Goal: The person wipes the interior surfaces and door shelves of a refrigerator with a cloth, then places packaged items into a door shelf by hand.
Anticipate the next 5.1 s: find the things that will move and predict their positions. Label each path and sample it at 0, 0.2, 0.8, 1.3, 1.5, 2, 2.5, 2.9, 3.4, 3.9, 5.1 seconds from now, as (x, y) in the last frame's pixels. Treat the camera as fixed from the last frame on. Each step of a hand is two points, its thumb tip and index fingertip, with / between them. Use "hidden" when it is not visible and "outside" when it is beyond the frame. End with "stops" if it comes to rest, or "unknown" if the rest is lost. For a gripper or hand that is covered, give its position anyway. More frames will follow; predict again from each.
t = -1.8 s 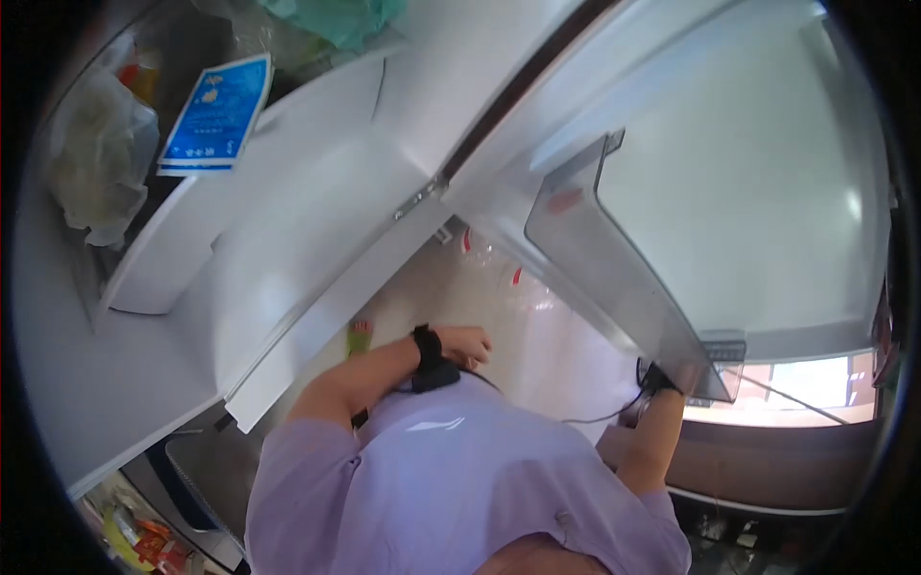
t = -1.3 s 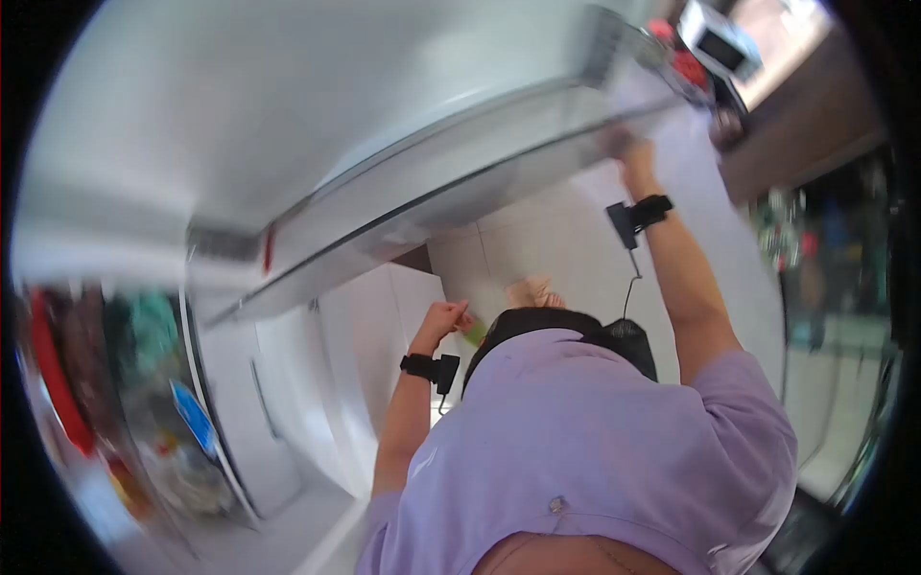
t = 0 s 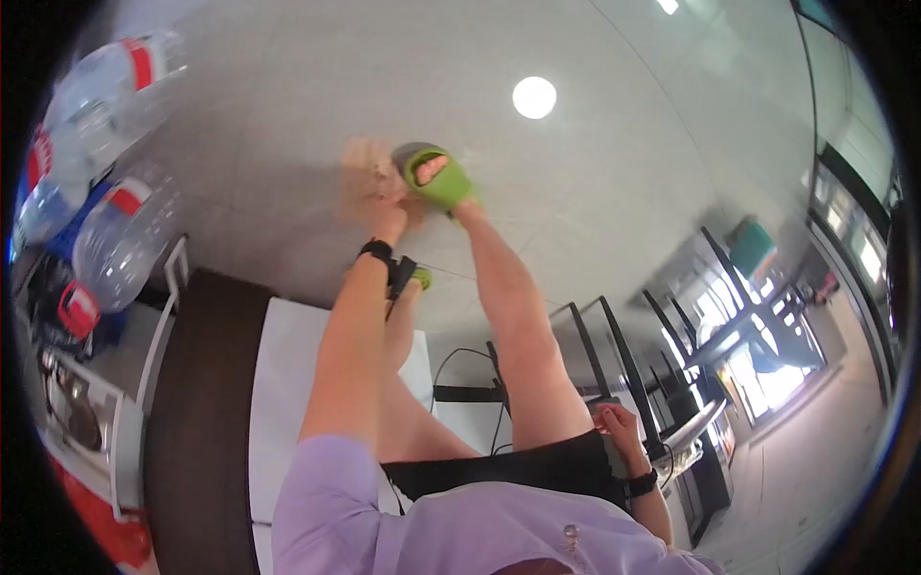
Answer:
beige cleaning cloth: (371, 178) (375, 179) (453, 390) hidden outside outside outside hidden hidden hidden hidden
left hand: (397, 210)/(404, 195) (397, 201)/(400, 189) (414, 390)/(423, 357) outside outside outside outside unknown
right hand: (605, 411)/(598, 408) (604, 409)/(594, 408) (602, 415)/(596, 400) outside outside outside unknown

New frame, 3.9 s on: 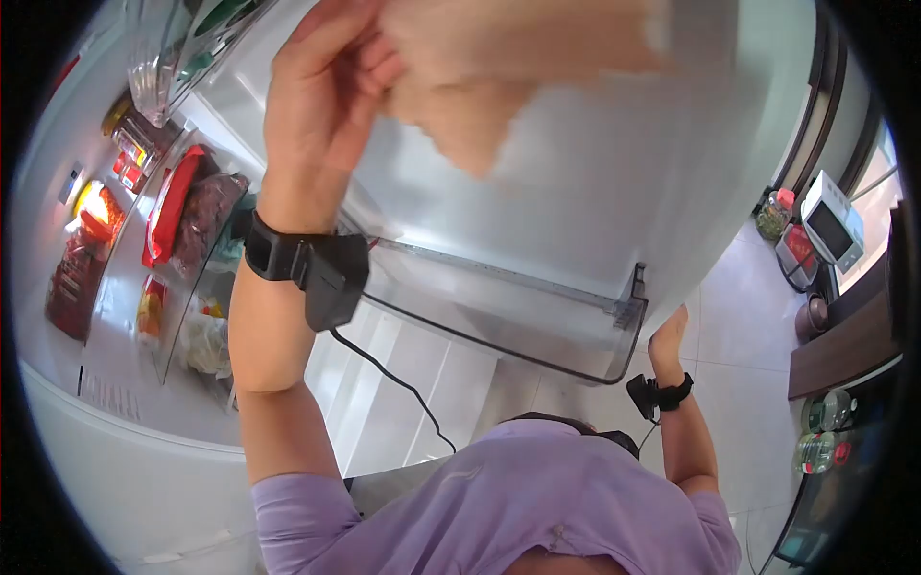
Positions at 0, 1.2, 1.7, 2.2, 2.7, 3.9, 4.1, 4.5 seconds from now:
beige cleaning cloth: (497, 65) (318, 79) (431, 140) (446, 215) (417, 252) (608, 48) (300, 105) (312, 382)
white refrigerator door: (554, 122) (530, 85) (590, 174) (553, 142) (541, 150) (521, 114) (512, 102) (513, 96)
left hand: (337, 15)/outside (272, 51)/(275, 30) (648, 126)/(669, 87) (433, 155)/(451, 123) (391, 236)/(396, 229) (501, 5)/outside (231, 140)/(237, 99) (290, 360)/(290, 353)
right hand: (670, 290)/(657, 277) (669, 306)/(655, 284) (670, 302)/(657, 287) (664, 304)/(653, 283) (664, 307)/(655, 291) (661, 295)/(644, 285) (656, 303)/(639, 294) (665, 295)/(655, 279)

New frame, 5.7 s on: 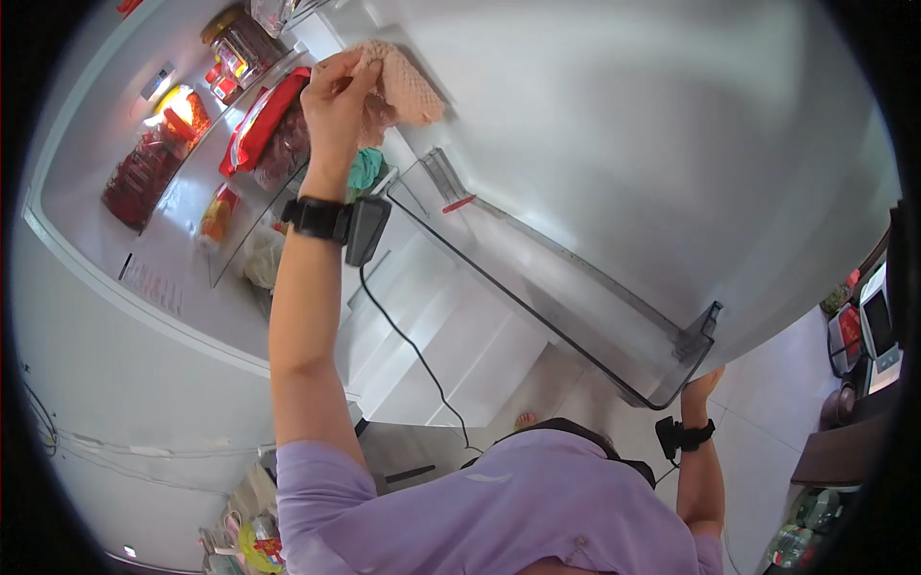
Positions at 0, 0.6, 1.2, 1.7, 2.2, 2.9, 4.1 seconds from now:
beige cleaning cloth: (399, 91) (437, 165) (367, 189) (400, 118) (347, 114) (398, 181) (537, 299)
white refrigerator door: (633, 108) (635, 106) (626, 95) (624, 97) (605, 85) (653, 135) (634, 155)
left hand: (375, 66)/(368, 59) (445, 145)/(423, 152) (364, 162)/(367, 157) (410, 136)/(420, 120) (341, 106)/(341, 94) (366, 173)/(379, 162) (505, 290)/(531, 272)
right hand: (710, 349)/(703, 335) (715, 343)/(710, 329) (713, 336)/(707, 323) (716, 335)/(709, 324) (716, 338)/(710, 319) (734, 347)/(718, 329) (730, 333)/(710, 314)

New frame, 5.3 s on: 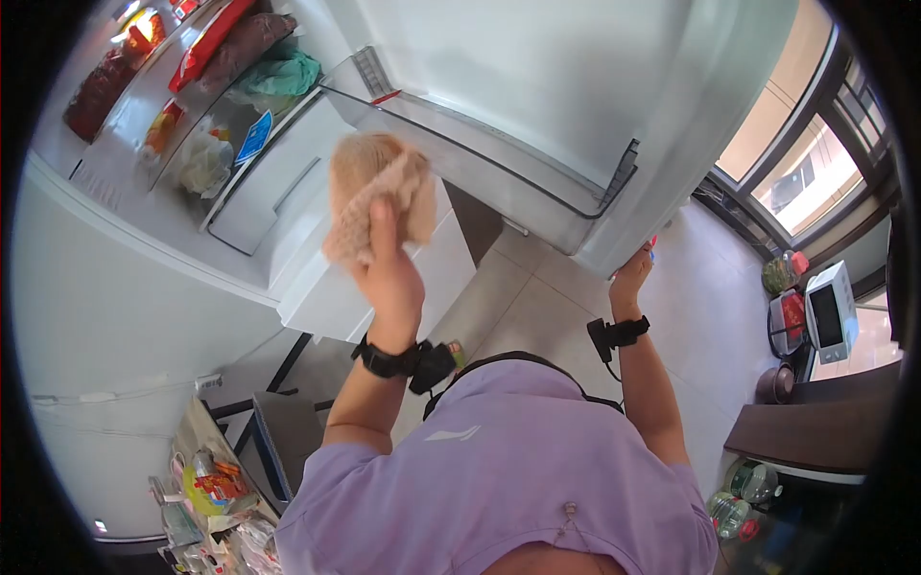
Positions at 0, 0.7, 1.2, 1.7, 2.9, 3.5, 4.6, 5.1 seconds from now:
beige cleaning cloth: (378, 194) (375, 139) (404, 139) (568, 267) (317, 336) (478, 368) (517, 383) (505, 388)
white refrigerator door: (561, 50) (548, 10) outside outside outside stops
left hand: (392, 201)/(385, 179) (407, 166)/(389, 149) (372, 144)/(396, 122) (549, 229)/(584, 227) (311, 334)/(332, 317) (360, 395)/(392, 383) unknown
right hand: (643, 244)/(622, 242) (644, 253)/(624, 243) (631, 260)/(617, 255) (630, 252)/(618, 242) (595, 342)/(597, 339) (487, 383)/(505, 360) (533, 386)/(548, 368) (523, 386)/(535, 370)

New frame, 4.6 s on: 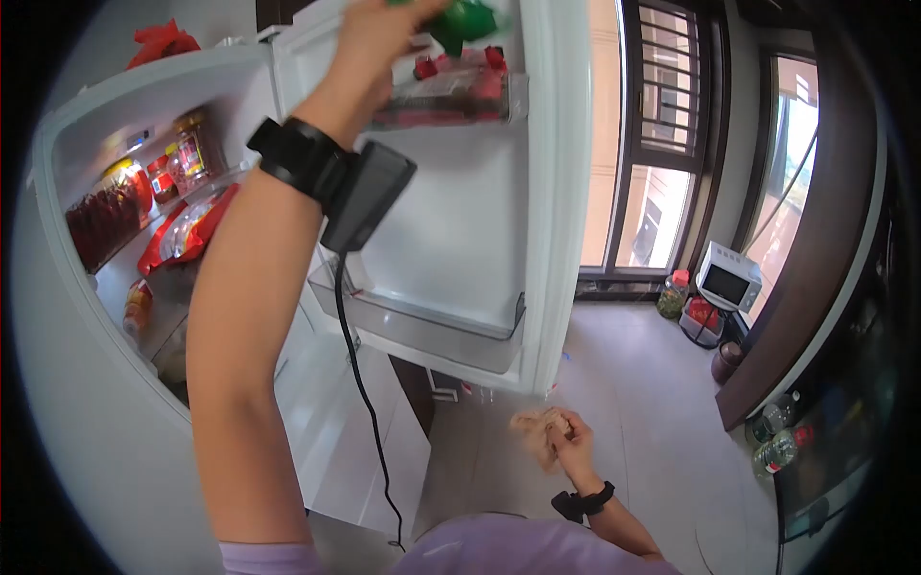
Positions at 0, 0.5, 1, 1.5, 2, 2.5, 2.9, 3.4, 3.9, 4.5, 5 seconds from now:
beige cleaning cloth: (540, 434) (531, 453) (508, 441) (515, 457) (521, 457) (528, 465) (534, 465) (542, 467) stops
small dark green packet: (463, 22) (375, 251) (384, 269) (380, 307) stops
teal and green snack packet: (344, 110) (344, 110) (344, 110) (344, 110) (344, 110) (340, 110) (364, 95) (364, 92) (365, 67) (238, 81) (468, 266)
left hand: outside (382, 237)/(380, 238) (388, 258)/(383, 262) (383, 298)/(369, 289) (329, 85)/(320, 91) (354, 83)/(349, 101) (355, 68)/(350, 79) (353, 76)/(334, 83) (337, 43)/(323, 55) (248, 77)/(249, 73) (467, 235)/(461, 234)
right hand: (551, 427)/(552, 412) (543, 441)/(543, 430) (520, 428)/(520, 419) (524, 444)/(522, 437) (530, 445)/(528, 437) (538, 450)/(536, 446) (546, 454)/(545, 449) (554, 454)/(554, 451) stops

